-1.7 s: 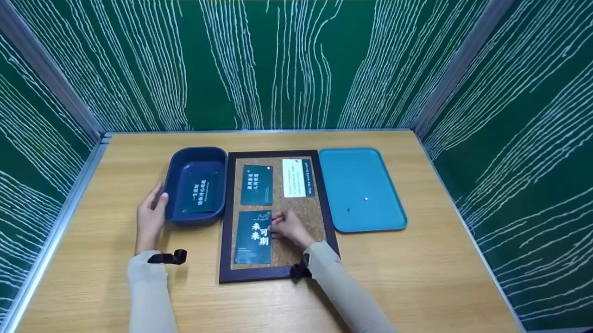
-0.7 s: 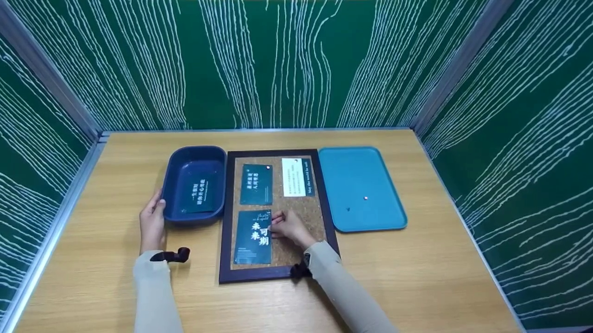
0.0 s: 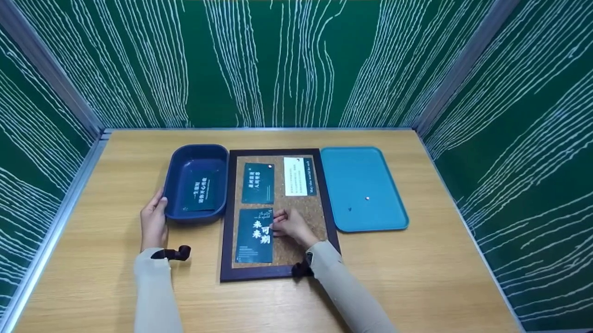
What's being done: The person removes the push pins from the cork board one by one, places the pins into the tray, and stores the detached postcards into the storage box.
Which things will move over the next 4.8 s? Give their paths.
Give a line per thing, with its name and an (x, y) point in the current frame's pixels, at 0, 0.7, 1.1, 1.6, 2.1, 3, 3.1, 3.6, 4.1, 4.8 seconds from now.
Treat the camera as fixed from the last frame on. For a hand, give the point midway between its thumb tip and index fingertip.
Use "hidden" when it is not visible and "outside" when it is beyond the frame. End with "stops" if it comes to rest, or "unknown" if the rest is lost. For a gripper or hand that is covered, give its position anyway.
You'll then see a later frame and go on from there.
teal postcard with large white Chinese characters: (255, 235) (254, 234) (255, 230) (250, 223) (243, 212) (226, 194) (224, 193) (219, 188) (216, 186) (209, 185)
right hand: (284, 220) (284, 219) (284, 215) (281, 208) (274, 198) (258, 182) (256, 181) (250, 175) (247, 172) (240, 170)

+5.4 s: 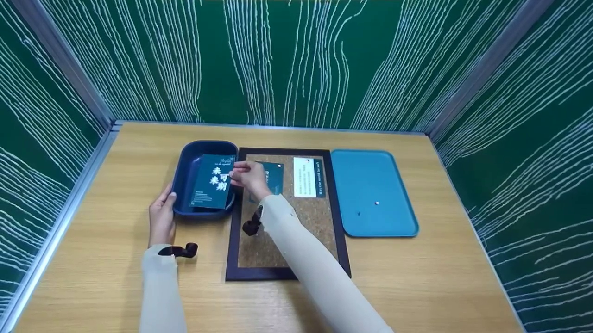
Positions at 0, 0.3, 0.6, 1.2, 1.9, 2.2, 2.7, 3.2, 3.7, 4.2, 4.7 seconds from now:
left hand: (184, 186) (184, 185) (184, 186) (185, 186) (184, 185) (185, 186) (184, 186) (183, 186) (180, 179) (218, 161) (289, 165)
right hand: (244, 167) (238, 167) (236, 169) (238, 169) (237, 171) (236, 173) (238, 173) (247, 168) (266, 162) (298, 160) (321, 161)

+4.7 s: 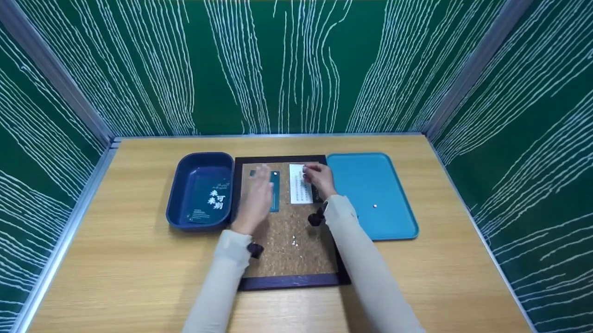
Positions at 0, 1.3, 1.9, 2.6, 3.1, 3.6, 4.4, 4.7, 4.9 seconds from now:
left hand: (282, 172) (319, 188) stops

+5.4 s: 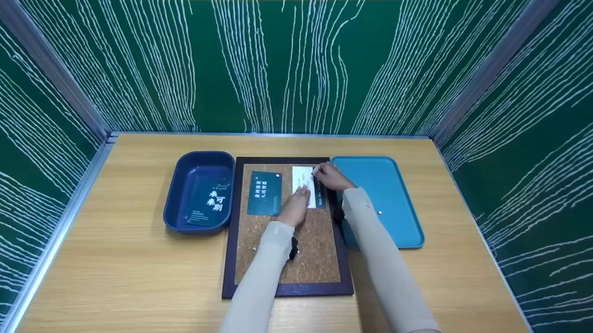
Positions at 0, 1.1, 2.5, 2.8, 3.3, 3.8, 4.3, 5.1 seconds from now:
small metal push pin: (313, 174) (336, 171) (367, 175) (368, 175) (369, 177) (371, 178) hidden hidden
right hand: (326, 171) (349, 170) (382, 174) stops

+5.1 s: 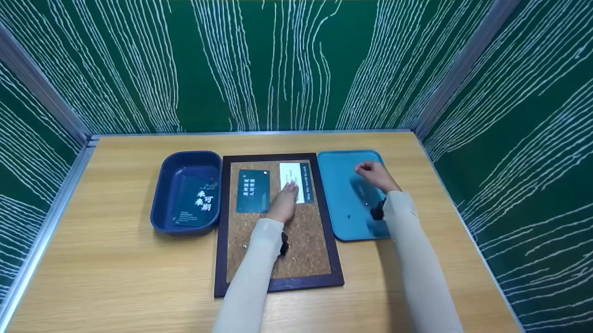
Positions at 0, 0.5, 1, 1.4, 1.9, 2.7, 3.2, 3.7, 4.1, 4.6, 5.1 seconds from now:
right hand: (367, 167) (359, 164) (346, 162) (335, 163) (328, 165) stops

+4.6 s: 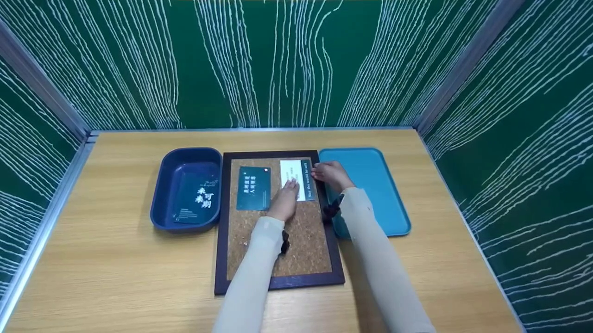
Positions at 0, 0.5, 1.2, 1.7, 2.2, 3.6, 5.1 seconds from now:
left hand: (310, 186) (310, 186) (310, 186) (310, 187) (311, 186) (312, 185) (235, 154)

